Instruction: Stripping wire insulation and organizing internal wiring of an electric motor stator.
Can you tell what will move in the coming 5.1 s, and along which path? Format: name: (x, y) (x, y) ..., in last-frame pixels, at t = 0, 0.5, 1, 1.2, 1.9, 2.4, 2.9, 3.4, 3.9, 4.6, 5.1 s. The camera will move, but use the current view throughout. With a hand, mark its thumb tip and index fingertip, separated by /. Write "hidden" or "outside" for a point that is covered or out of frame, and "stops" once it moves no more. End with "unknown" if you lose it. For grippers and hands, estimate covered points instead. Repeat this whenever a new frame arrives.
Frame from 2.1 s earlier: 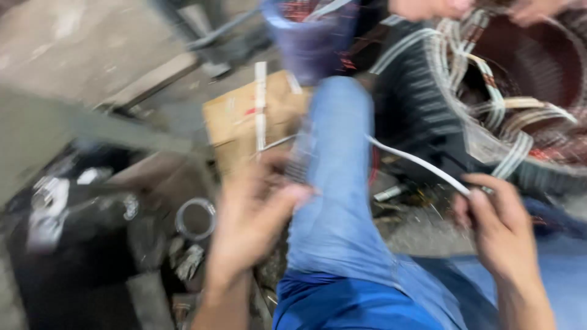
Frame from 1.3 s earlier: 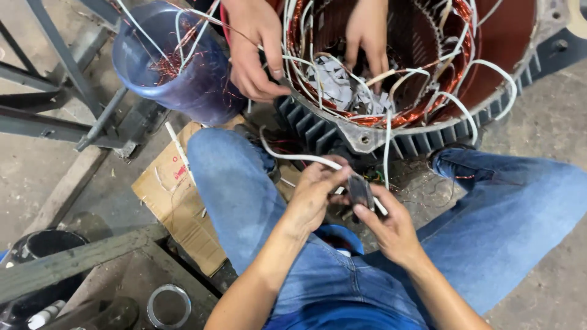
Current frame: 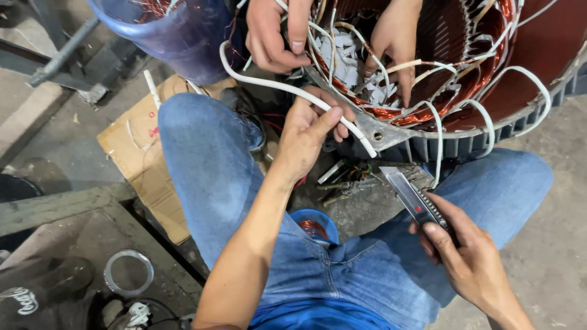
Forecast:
utility knife: (424, 209) (431, 174) (396, 141) (393, 141) (370, 139) (362, 146) (365, 148) (370, 153) (379, 158) (379, 158) (388, 171)
thick white insulated cable: (289, 89) (265, 72) (263, 72) (268, 72) (267, 87) (249, 71) (247, 71) (245, 70) (241, 69) stops
left hand: (338, 109)/(334, 104) (330, 98)/(325, 91) (329, 98)/(322, 88) (329, 98)/(323, 89) (275, 77)/(291, 71) (249, 70)/(282, 73) (247, 72)/(281, 74) (247, 69)/(279, 73) (243, 69)/(276, 72) stops
right hand: (430, 229)/(427, 197) (428, 198)/(439, 154) (415, 170)/(396, 128) (413, 167)/(395, 125) (405, 188)/(377, 129) (396, 192)/(367, 135) (403, 197)/(374, 143) (410, 200)/(377, 149) (420, 204)/(388, 153) (417, 200)/(385, 153) (409, 204)/(396, 163)

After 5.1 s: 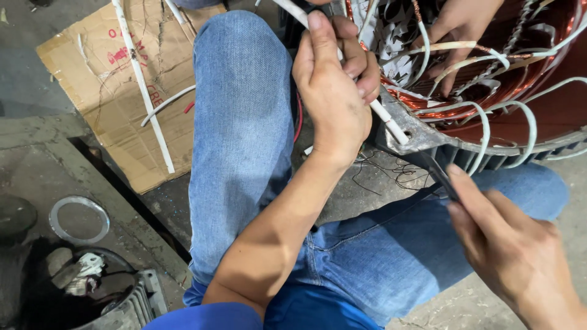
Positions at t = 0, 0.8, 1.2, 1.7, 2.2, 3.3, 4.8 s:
utility knife: (440, 175) (456, 166) (444, 157) (442, 157) (444, 158) (437, 165) (437, 170)
thick white insulated cable: (305, 19) (309, 19) (312, 17) (314, 16) (317, 16) (326, 19) (331, 22)
left hand: (312, 17)/(350, 32) (314, 20)/(357, 36) (319, 19)/(362, 35) (318, 18)/(366, 39) (323, 18)/(368, 38) (327, 16)/(369, 37) (333, 21)/(374, 39)
right hand: (454, 212)/(456, 170) (462, 198)/(481, 137) (449, 182)/(463, 126) (450, 182)/(463, 127) (450, 183)/(463, 127) (447, 204)/(460, 143) (443, 196)/(459, 144)

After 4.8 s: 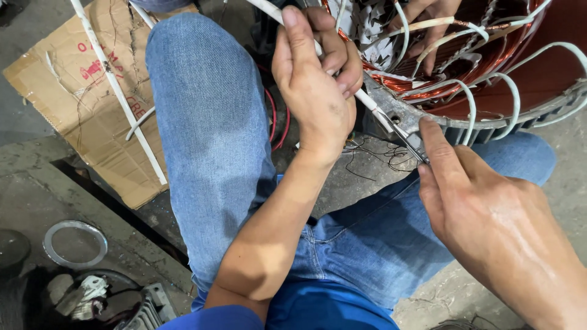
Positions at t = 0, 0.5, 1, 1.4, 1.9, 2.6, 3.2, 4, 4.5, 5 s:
utility knife: (415, 149) (415, 149) (415, 149) (409, 146) (412, 152) (465, 237) (395, 272) (411, 278) stops
thick white insulated cable: (281, 16) (280, 17) (282, 15) (282, 17) (284, 19) (285, 42) (343, 97) (368, 90) (370, 86) (323, 90)
left hand: (281, 16)/(327, 27) (284, 17)/(329, 32) (284, 15)/(331, 31) (285, 17)/(329, 32) (288, 19)/(329, 28) (277, 40)/(314, 55) (323, 70)/(350, 84) (367, 94)/(391, 114) (360, 92)/(384, 118) (308, 74)/(334, 90)
right hand: (423, 176)/(432, 121) (421, 175)/(432, 121) (421, 173)/(432, 121) (418, 174)/(423, 118) (424, 182)/(426, 126) (464, 245)/(457, 225) (391, 294)/(388, 265) (389, 195)/(386, 169) (381, 200)/(366, 194) (378, 236)/(364, 234)

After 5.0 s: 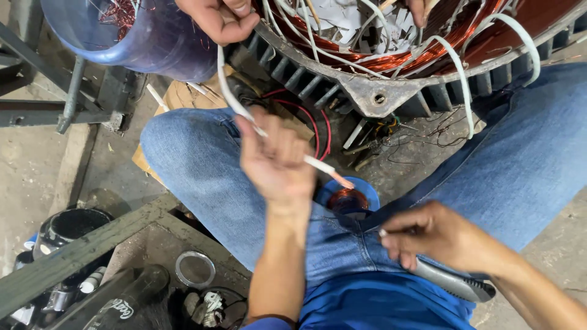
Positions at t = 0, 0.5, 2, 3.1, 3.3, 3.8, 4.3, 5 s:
thick white insulated cable: (257, 128) (267, 130) (230, 226) (248, 230) (240, 227) (240, 228) (247, 228) (310, 196)
left hand: (240, 120)/(263, 125) (253, 126)/(281, 131) (308, 224)/(296, 199) (324, 223)/(330, 196) (323, 204)/(322, 180) (323, 224)/(330, 199) (337, 226)/(336, 208) (328, 218)/(323, 182)
right hand: (388, 239)/(378, 238) (357, 222)/(365, 178) (326, 203)/(333, 203) (355, 208)/(356, 211) (349, 206)/(342, 173) (354, 201)/(353, 195) (352, 218)/(347, 208) (441, 236)/(403, 225)

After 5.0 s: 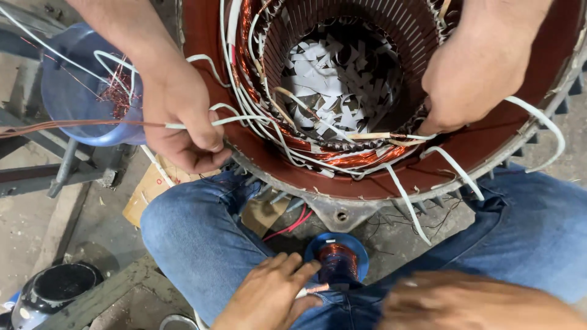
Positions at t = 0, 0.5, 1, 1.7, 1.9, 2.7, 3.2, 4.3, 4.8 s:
thick white insulated cable: (298, 293) (281, 257) stops
white-sleeved copper lead wire: (179, 126) (179, 126) (179, 126) (179, 126) (179, 126) (179, 126) (179, 126) (197, 114) (234, 190)
cream-sleeved stator lead wire: (376, 136) (376, 136) (395, 112) (377, 111) (365, 92) (377, 115) (374, 112) (357, 118) (357, 114)
left hand: (319, 306)/(314, 265) (295, 184)/(294, 179) (291, 174)/(289, 169) (286, 175)/(282, 166) (287, 177)/(283, 168) (292, 187)/(296, 160) (281, 176)/(287, 142) (195, 172)/(119, 120) (193, 246)/(230, 220)
right hand: outside/(390, 322) (531, 227)/(494, 204) (458, 149)/(437, 140) (399, 111)/(394, 108) (389, 100)/(384, 95) (396, 126)/(379, 117) (399, 130)/(379, 110) (388, 126)/(386, 109) (386, 122)/(382, 104)

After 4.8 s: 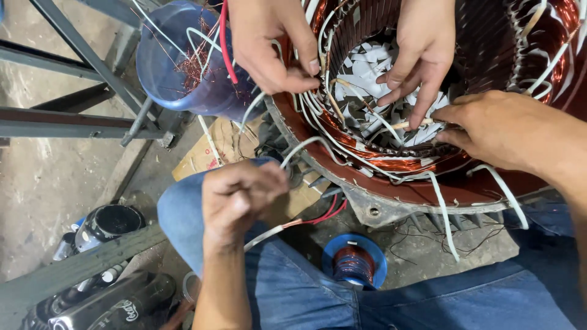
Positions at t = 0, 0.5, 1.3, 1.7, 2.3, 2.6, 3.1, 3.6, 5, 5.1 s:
white-sleeved copper lead wire: (284, 163) (254, 175) (259, 201) (294, 147) (286, 159) (310, 164) (306, 173) stops
cream-sleeved stator lead wire: (415, 123) (416, 110) hidden hidden hidden hidden hidden hidden hidden hidden
left hand: (236, 204)/(269, 192) (207, 174)/(236, 166) (342, 251)/(340, 236) (306, 180)/(297, 157) (278, 173)/(282, 155) (317, 180)/(314, 187) (290, 186)/(294, 165) (276, 142)/(272, 136) (265, 124)/(259, 115) (267, 125)/(261, 116)
right hand: (440, 139)/(439, 120) (448, 131)/(444, 104) (395, 136)/(376, 121) (367, 119)/(355, 114) (354, 103)/(341, 88) (353, 105)/(343, 90) (408, 143)/(394, 136) (406, 137)/(394, 129) (463, 156)/(431, 148) (429, 149)/(407, 148)

